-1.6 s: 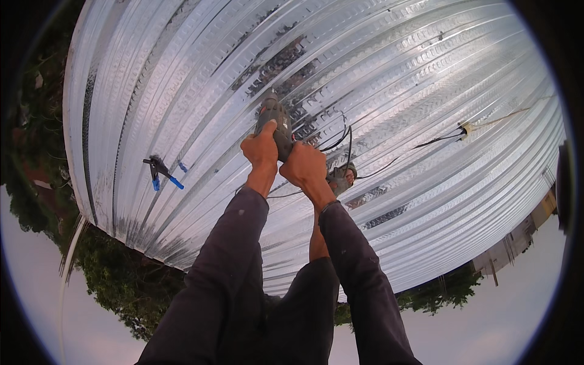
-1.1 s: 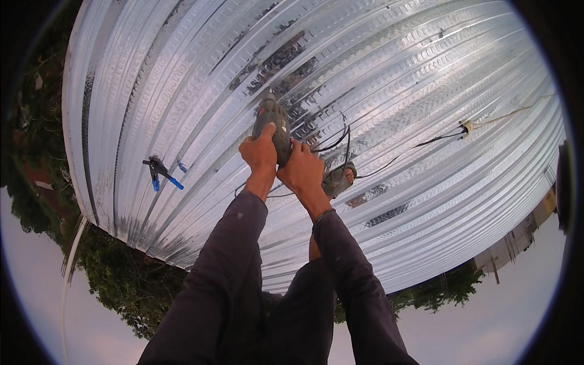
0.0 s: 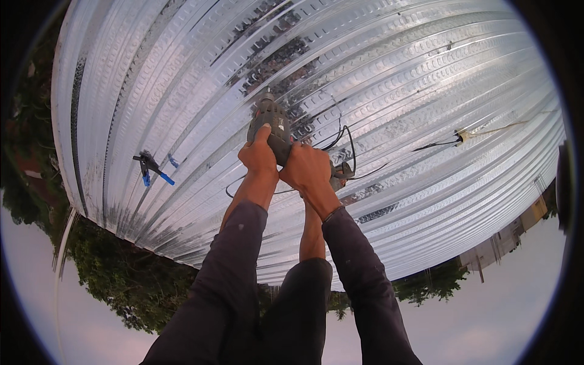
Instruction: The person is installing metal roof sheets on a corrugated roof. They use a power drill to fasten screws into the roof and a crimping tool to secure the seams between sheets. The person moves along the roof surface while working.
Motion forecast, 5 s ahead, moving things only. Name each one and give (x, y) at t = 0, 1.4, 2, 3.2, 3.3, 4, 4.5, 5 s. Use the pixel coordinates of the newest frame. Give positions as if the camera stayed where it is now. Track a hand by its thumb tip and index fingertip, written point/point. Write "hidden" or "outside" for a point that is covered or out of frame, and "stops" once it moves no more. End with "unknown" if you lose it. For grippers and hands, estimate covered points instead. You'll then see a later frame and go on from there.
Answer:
grey corded power drill: (271, 129) (273, 133) (272, 133) (370, 176) (407, 179) hidden hidden hidden
left hand: (267, 125)/(267, 131) (268, 129)/(266, 130) (269, 129)/(267, 134) (311, 166)/(320, 168) (304, 137)/(311, 134) outside unknown
right hand: (288, 168)/(297, 156) (292, 166)/(297, 141) (290, 168)/(297, 149) (364, 225)/(381, 202) (394, 229)/(402, 213) (559, 212)/(549, 192) unknown

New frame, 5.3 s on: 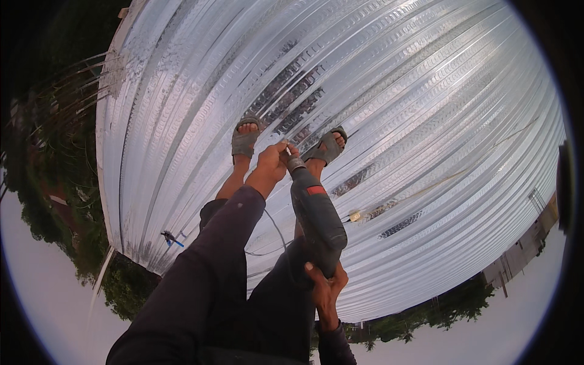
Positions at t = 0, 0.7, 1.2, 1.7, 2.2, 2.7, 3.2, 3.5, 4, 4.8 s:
grey corded power drill: (318, 214) (360, 189) (358, 182) (352, 172) (336, 150) (332, 150) (329, 144) (331, 142) (333, 142) (346, 187)
small metal roofing screw: (288, 151) (328, 146) (326, 138) (326, 132) (320, 114) (316, 113) hidden hidden hidden hidden
left hand: (285, 140)/(288, 141) (328, 134)/(333, 137) (322, 129)/(329, 131) (322, 126)/(329, 130) (330, 127)/(335, 134) (328, 127)/(333, 132) (341, 143)/(332, 144) (337, 142)/(332, 143) (332, 137)/(330, 145) (320, 184)/(314, 182)
right hand: (309, 264)/(317, 251) (359, 232)/(365, 227) (356, 224)/(360, 222) (349, 210)/(355, 208) (336, 181)/(348, 165) (334, 180)/(346, 164) (338, 179)/(346, 168) (344, 175)/(349, 169) (347, 166)/(351, 159) (338, 217)/(346, 209)

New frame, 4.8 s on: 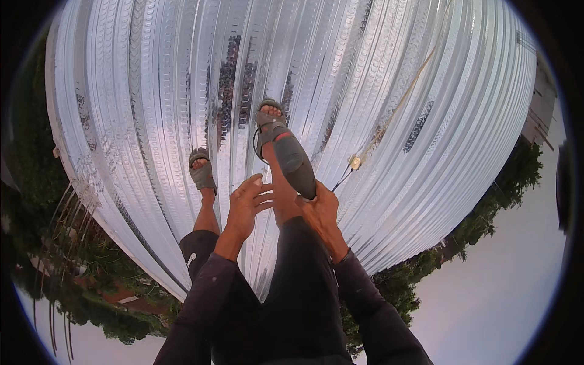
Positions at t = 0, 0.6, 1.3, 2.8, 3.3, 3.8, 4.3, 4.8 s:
grey corded power drill: (293, 162) (323, 251) (366, 258) (317, 293) (298, 301) (281, 304) (271, 305) (279, 299)
left hand: (257, 181)/(260, 177) (165, 184)/(161, 170) (358, 263)/(352, 252) (391, 287)/(390, 282) (374, 291)/(374, 288) (339, 314)/(340, 310) (317, 311)/(318, 309) (299, 290)/(300, 289)
right hand: (301, 197)/(308, 183) (314, 263)/(310, 255) (363, 264)/(363, 259) (315, 294)/(316, 292) (298, 302)/(300, 299) (280, 307)/(280, 302) (270, 307)/(272, 304) (282, 303)/(284, 302)

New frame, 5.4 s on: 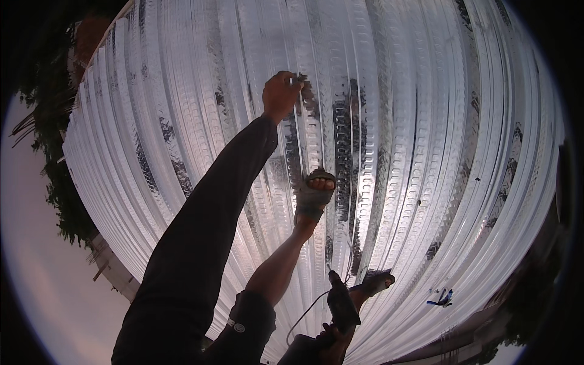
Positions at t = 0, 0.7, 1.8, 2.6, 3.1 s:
grey corded power drill: (342, 304) (350, 301) (361, 313) (360, 298) (391, 302)
small dark roofing screw: (297, 79) (379, 128) hidden (400, 226) hidden
left hand: (298, 84)/(291, 79) (358, 126)/(368, 125) (418, 197)/(419, 194) (364, 193)/(367, 197) (157, 278)/(163, 279)
right hand: (337, 328)/(343, 320) (340, 328)/(337, 321) (347, 338)/(342, 329) (351, 317)/(347, 310) (385, 318)/(375, 316)

